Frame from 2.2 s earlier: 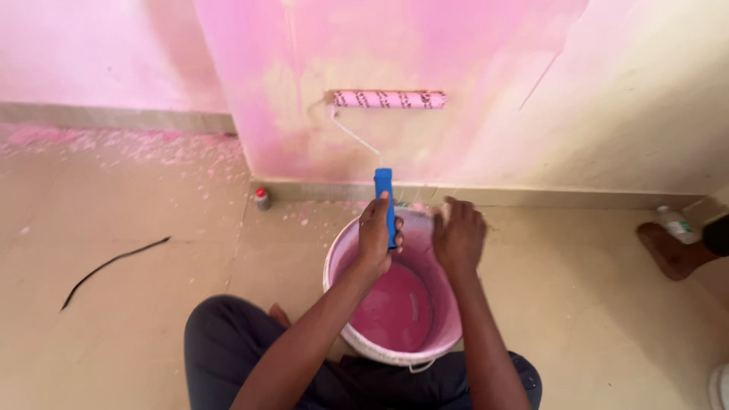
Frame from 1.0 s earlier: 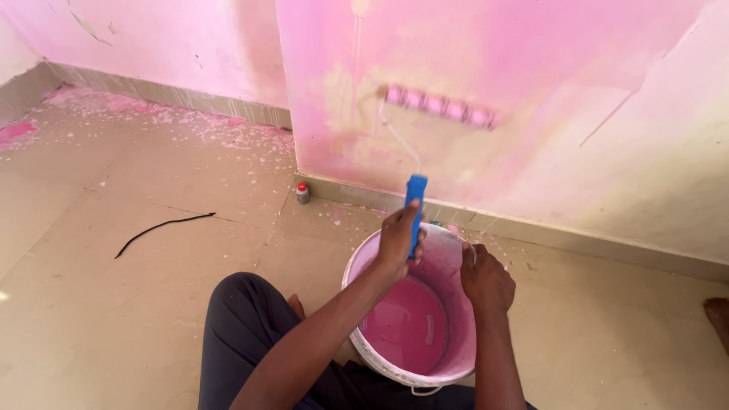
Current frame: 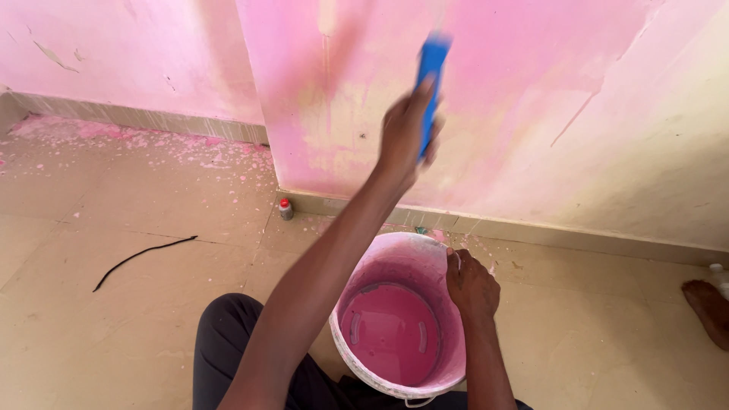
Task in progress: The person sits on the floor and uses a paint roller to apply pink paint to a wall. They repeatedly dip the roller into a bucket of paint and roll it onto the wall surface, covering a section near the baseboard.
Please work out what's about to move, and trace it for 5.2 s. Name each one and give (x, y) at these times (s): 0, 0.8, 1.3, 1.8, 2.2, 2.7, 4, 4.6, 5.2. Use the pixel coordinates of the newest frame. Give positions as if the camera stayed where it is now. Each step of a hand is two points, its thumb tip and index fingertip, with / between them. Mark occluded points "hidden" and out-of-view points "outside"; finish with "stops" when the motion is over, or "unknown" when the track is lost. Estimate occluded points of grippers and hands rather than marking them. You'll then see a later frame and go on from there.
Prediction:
paint roller with blue handle: (434, 55) (377, 86) (382, 42) (336, 197) (365, 84) (345, 148) (369, 106) (339, 189) (364, 83)
left hand: (427, 82)/(441, 102) (371, 116)/(387, 134) (375, 56)/(397, 75) (330, 220)/(339, 235) (357, 111)/(371, 133) (339, 175)/(349, 191) (361, 135)/(374, 153) (330, 214)/(343, 225) (354, 104)/(379, 124)

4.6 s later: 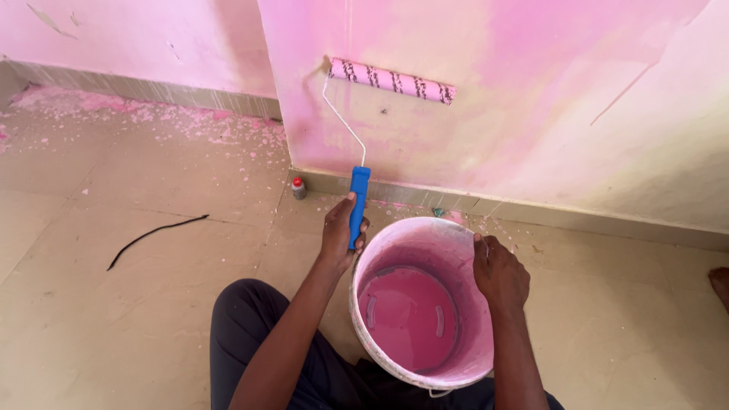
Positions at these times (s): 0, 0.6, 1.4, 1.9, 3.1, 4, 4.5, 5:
paint roller with blue handle: (361, 169) (400, 50) (362, 173) (383, 78) (366, 157) outside outside (346, 161)
left hand: (352, 194)/(365, 206) (388, 74)/(412, 98) (352, 198)/(366, 215) (372, 111)/(392, 132) (355, 183)/(370, 201) outside outside/(401, 8) (346, 187)/(347, 204)

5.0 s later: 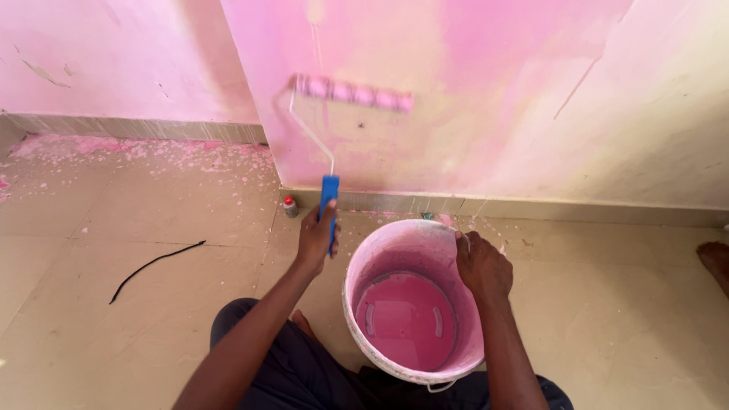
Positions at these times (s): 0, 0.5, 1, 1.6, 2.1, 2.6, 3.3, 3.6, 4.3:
paint roller with blue handle: (330, 177) (330, 241) (336, 231) (355, 109) (357, 199) (350, 124) (341, 200) (335, 202) (343, 121)
white bucket of pink paint: (415, 301) (418, 304) (422, 308) (428, 310) (427, 308) (424, 308) (412, 301) (409, 299) (401, 296)
left hand: (332, 201)/(336, 217) (333, 256)/(336, 274) (339, 252)/(343, 267) (359, 144)/(362, 159) (360, 225)/(362, 237) (356, 155)/(357, 169) (343, 222)/(346, 235) (336, 224)/(340, 239) (353, 94)/(356, 119)
right hand: (461, 236)/(466, 243) (464, 238)/(471, 244) (467, 239)/(473, 244) (470, 241)/(476, 246) (473, 243)/(480, 250) (474, 248)/(481, 248) (463, 243)/(468, 251) (460, 240)/(466, 247) (456, 239)/(462, 248)

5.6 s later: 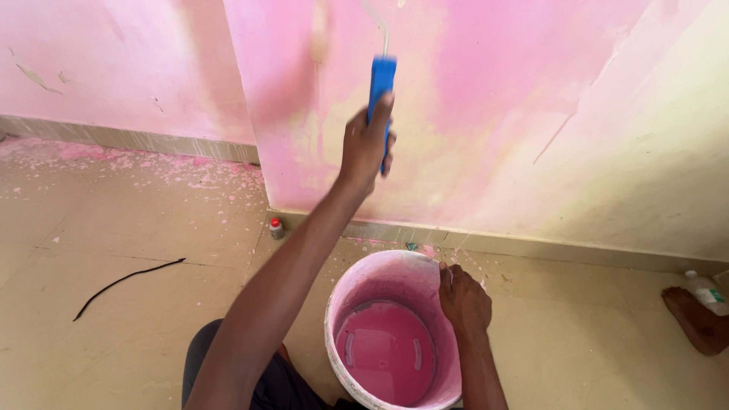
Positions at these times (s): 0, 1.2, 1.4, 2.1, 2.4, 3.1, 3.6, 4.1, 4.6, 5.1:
paint roller with blue handle: (384, 68) (343, 29) (337, 93) (348, 53) (347, 28) (335, 179) (354, 143) (353, 221) (371, 126) (368, 115)
left hand: (388, 96)/(387, 126) (351, 41)/(353, 78) (339, 123)/(343, 150) (348, 83)/(353, 113) (348, 62)/(354, 94) (334, 207)/(339, 209) (354, 169)/(360, 183) (322, 247)/(324, 251) (345, 259)/(341, 263) (338, 256)/(335, 260)
right hand: (444, 267)/(449, 278) (442, 266)/(448, 275) (443, 267)/(449, 272) (424, 227)/(428, 239) (420, 229)/(422, 243) (420, 234)/(428, 241) (376, 222)/(369, 208) (337, 250)/(339, 257) (355, 154)/(357, 158) (353, 140)/(354, 151)

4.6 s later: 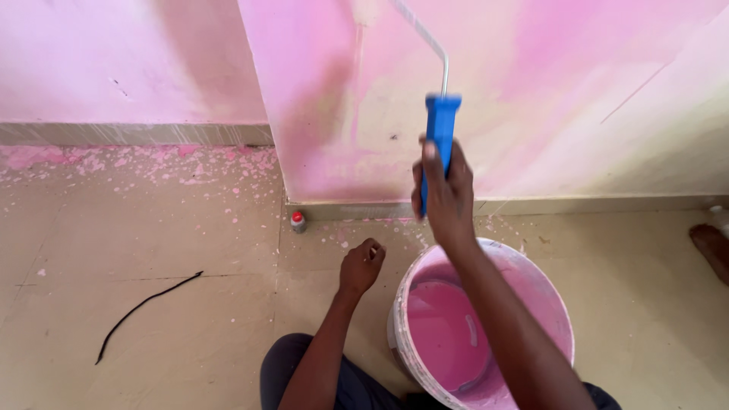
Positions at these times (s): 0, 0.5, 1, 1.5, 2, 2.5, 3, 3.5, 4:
paint roller with blue handle: (443, 105) (437, 89) (419, 137) (475, 5) (411, 162) (462, 35) (458, 95) (447, 125) outside
white bucket of pink paint: (482, 328) (482, 328) (482, 328) (482, 321) (469, 319) (437, 307) stops
left hand: (385, 247)/(379, 251) (377, 245)/(372, 248) (421, 287)/(417, 250) (420, 294)/(426, 248) (402, 287)/(406, 248) (371, 264)/(378, 236) (372, 258)/(378, 236) stops
right hand: (430, 147)/(420, 146) (422, 127)/(415, 136) (407, 173)/(404, 183) outside/(455, 13) (398, 195)/(397, 205) (441, 69)/(434, 85) (440, 128)/(437, 140) (434, 155)/(431, 170) outside

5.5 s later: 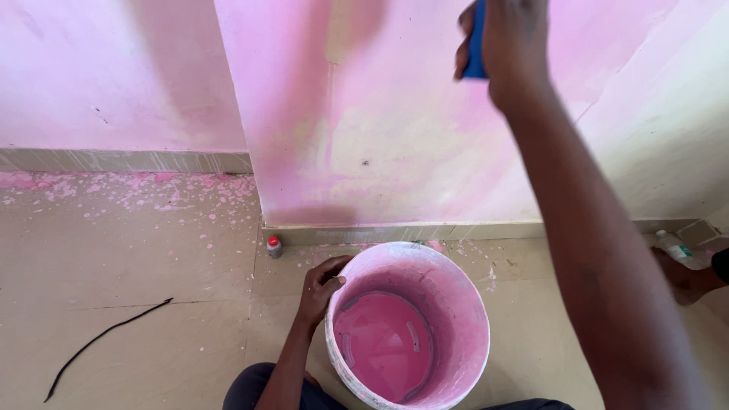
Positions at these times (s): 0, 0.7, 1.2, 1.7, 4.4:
paint roller with blue handle: (476, 40) (390, 206) (400, 197) (411, 188) (432, 175)
right hand: outside/(481, 2) (379, 231)/(381, 241) unknown

